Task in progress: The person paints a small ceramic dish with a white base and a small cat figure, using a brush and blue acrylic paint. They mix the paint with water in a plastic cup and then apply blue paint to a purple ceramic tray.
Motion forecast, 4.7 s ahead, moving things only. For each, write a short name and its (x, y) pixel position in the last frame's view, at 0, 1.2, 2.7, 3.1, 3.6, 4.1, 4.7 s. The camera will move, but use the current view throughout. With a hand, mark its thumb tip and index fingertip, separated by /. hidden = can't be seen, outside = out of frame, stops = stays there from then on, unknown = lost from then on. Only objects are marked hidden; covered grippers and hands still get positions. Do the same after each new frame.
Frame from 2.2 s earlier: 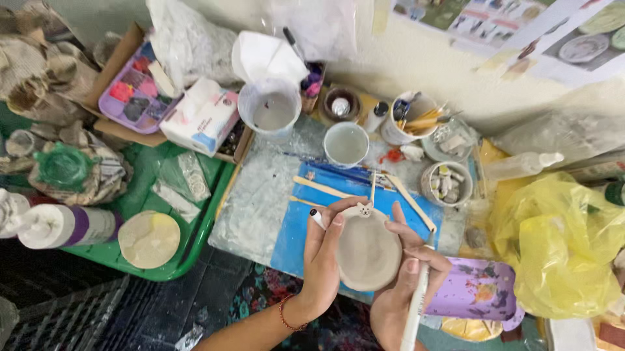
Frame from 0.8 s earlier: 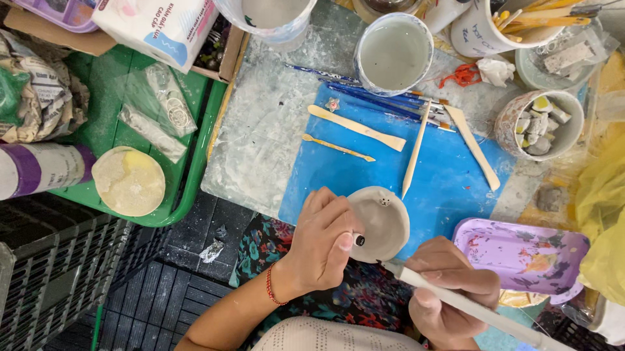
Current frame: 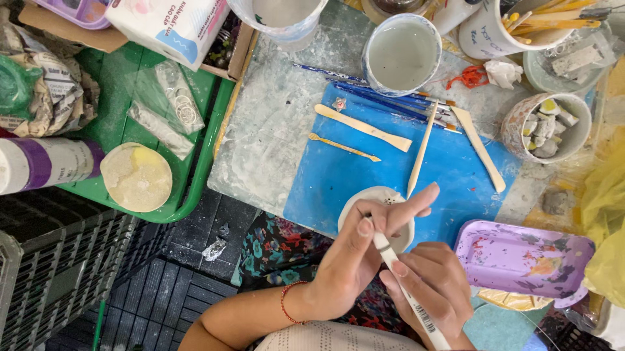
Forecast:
white marker with black tip: (414, 297) outside outside outside outside hidden hidden
white marker with red tip: hidden hidden hidden hidden hidden outside (564, 325)
white marker cap: hidden hidden hidden hidden hidden outside (455, 321)
left hand: (362, 219)/(380, 232) (451, 329)/(435, 312) outside outside outside outside (465, 333)/(441, 326)
right hand: (381, 270)/(406, 267) outside/(517, 314) outside outside outside outside (574, 309)/(528, 320)

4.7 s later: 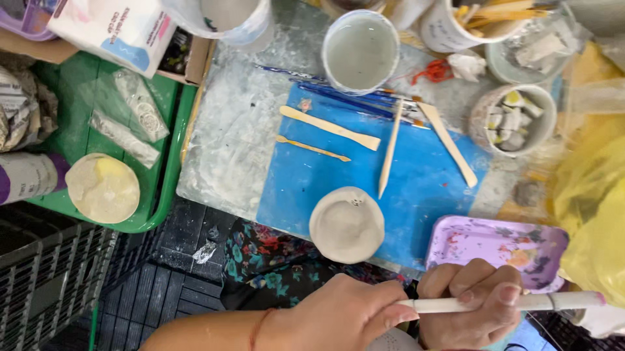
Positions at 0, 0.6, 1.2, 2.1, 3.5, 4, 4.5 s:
white marker with red tip: (503, 303) (529, 266) (442, 254) (382, 239) (392, 248) (395, 251) (378, 242)
white marker cap: (402, 306) (361, 292) (304, 192) (308, 200) stops
left hand: (409, 317)/(391, 312) (363, 297)/(375, 291) (325, 195)/(318, 194) (327, 199)/(321, 201) stops
right hand: (511, 288)/(475, 301) (547, 247)/(503, 255) (421, 242)/(440, 242) (378, 252)/(388, 241) (391, 257)/(403, 247) (385, 259)/(399, 256) (374, 251)/(384, 243)

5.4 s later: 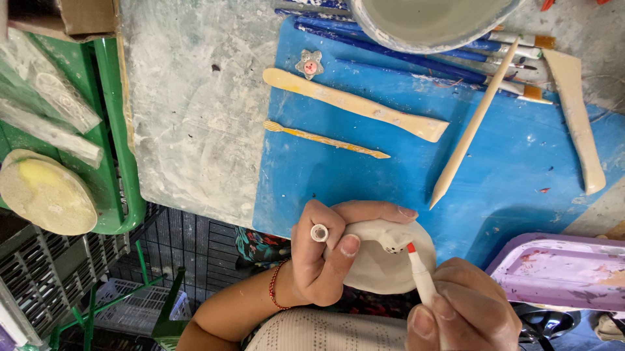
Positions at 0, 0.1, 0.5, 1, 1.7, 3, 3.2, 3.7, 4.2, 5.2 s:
white marker with red tip: (427, 290) (427, 290) (430, 309) (440, 295) (435, 292) (430, 292) (429, 292) (431, 293) (429, 289) (476, 302)
right hand: (425, 309)/(442, 302) (429, 308)/(446, 300) (430, 319)/(449, 291) (440, 302)/(455, 289) (432, 299)/(454, 288) (425, 299)/(440, 289) (422, 293)/(439, 283) (427, 304)/(445, 282) (430, 302)/(443, 278) (477, 289)/(492, 277)

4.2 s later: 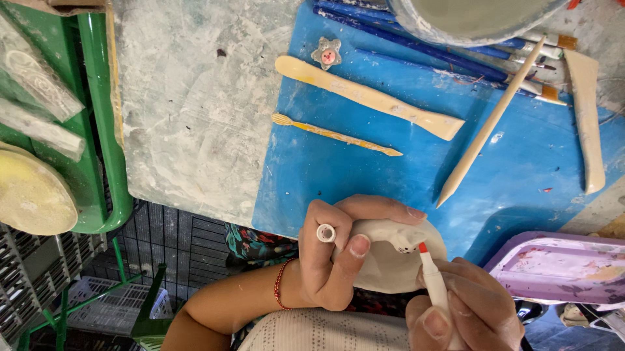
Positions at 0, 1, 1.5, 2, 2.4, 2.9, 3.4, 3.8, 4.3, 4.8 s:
white marker with red tip: (436, 291) (485, 304) (455, 296) (446, 295) (444, 294) (451, 298) (442, 295) (443, 295) (439, 299) (435, 292)
right hand: (439, 304)/(450, 279) (487, 291)/(501, 280) (460, 292)/(468, 286) (444, 297)/(470, 298) (446, 297)/(472, 297) (453, 295)/(481, 298) (443, 298)/(467, 296) (444, 308)/(469, 299) (435, 312)/(463, 304) (431, 307)/(454, 299)

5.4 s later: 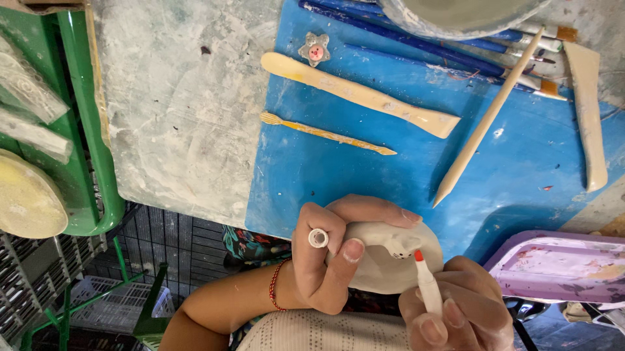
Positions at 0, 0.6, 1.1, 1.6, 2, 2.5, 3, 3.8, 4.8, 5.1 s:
small clay dish with cat figure: (393, 257) (393, 258) (390, 258) (391, 257) (391, 258) (392, 257) (391, 255) (383, 256) (385, 247) (383, 245)
white marker with red tip: (431, 292) (437, 296) (430, 296) (427, 293) (431, 296) (434, 295) (429, 289) (479, 309) (455, 295) (476, 299)
white marker cap: (318, 238) (317, 237) (314, 238) (317, 237) (316, 238) (317, 236) (315, 234) (311, 226) (327, 256) (327, 255)
left hand: (352, 236)/(354, 231) (353, 238)/(351, 230) (350, 237)/(349, 229) (353, 237)/(351, 231) (353, 237)/(353, 231) (354, 235)/(352, 229) (354, 234)/(352, 226) (346, 229)/(337, 228) (372, 254)/(349, 254) (371, 250)/(349, 250)
right hand: (433, 305)/(450, 296) (434, 300)/(454, 296) (427, 307)/(450, 301) (422, 300)/(446, 292) (428, 310)/(453, 303) (427, 309)/(453, 306) (425, 306)/(450, 294) (490, 305)/(513, 288) (462, 343)/(476, 304) (419, 252)/(433, 260)

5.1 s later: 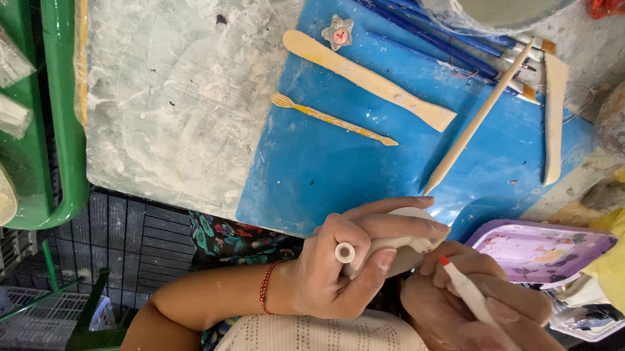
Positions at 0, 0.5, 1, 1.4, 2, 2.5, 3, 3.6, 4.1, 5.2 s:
white marker with red tip: (473, 297) (459, 292) (458, 286) (463, 289) (461, 290) (458, 289) (465, 291) (459, 289) (448, 283) (461, 287)
white marker cap: (345, 253) (351, 252) (352, 251) (354, 255) (351, 254) (352, 254) (348, 253) (341, 246) (339, 244) (339, 240)
left hand: (389, 248)/(369, 248) (390, 253)/(373, 242) (391, 249)/(374, 243) (393, 252)/(376, 244) (393, 250)/(375, 244) (392, 250)/(374, 244) (387, 248)/(371, 242) (384, 241)/(362, 242) (379, 240)/(362, 240) (378, 237)/(366, 235)
right hand: (420, 252)/(431, 261) (484, 338)/(481, 304) (494, 346)/(480, 302) (496, 329)/(485, 295) (492, 347)/(488, 299) (517, 342)/(504, 300) (491, 326)/(483, 290) (493, 343)/(477, 300) (488, 341)/(472, 291) outside/(477, 298)

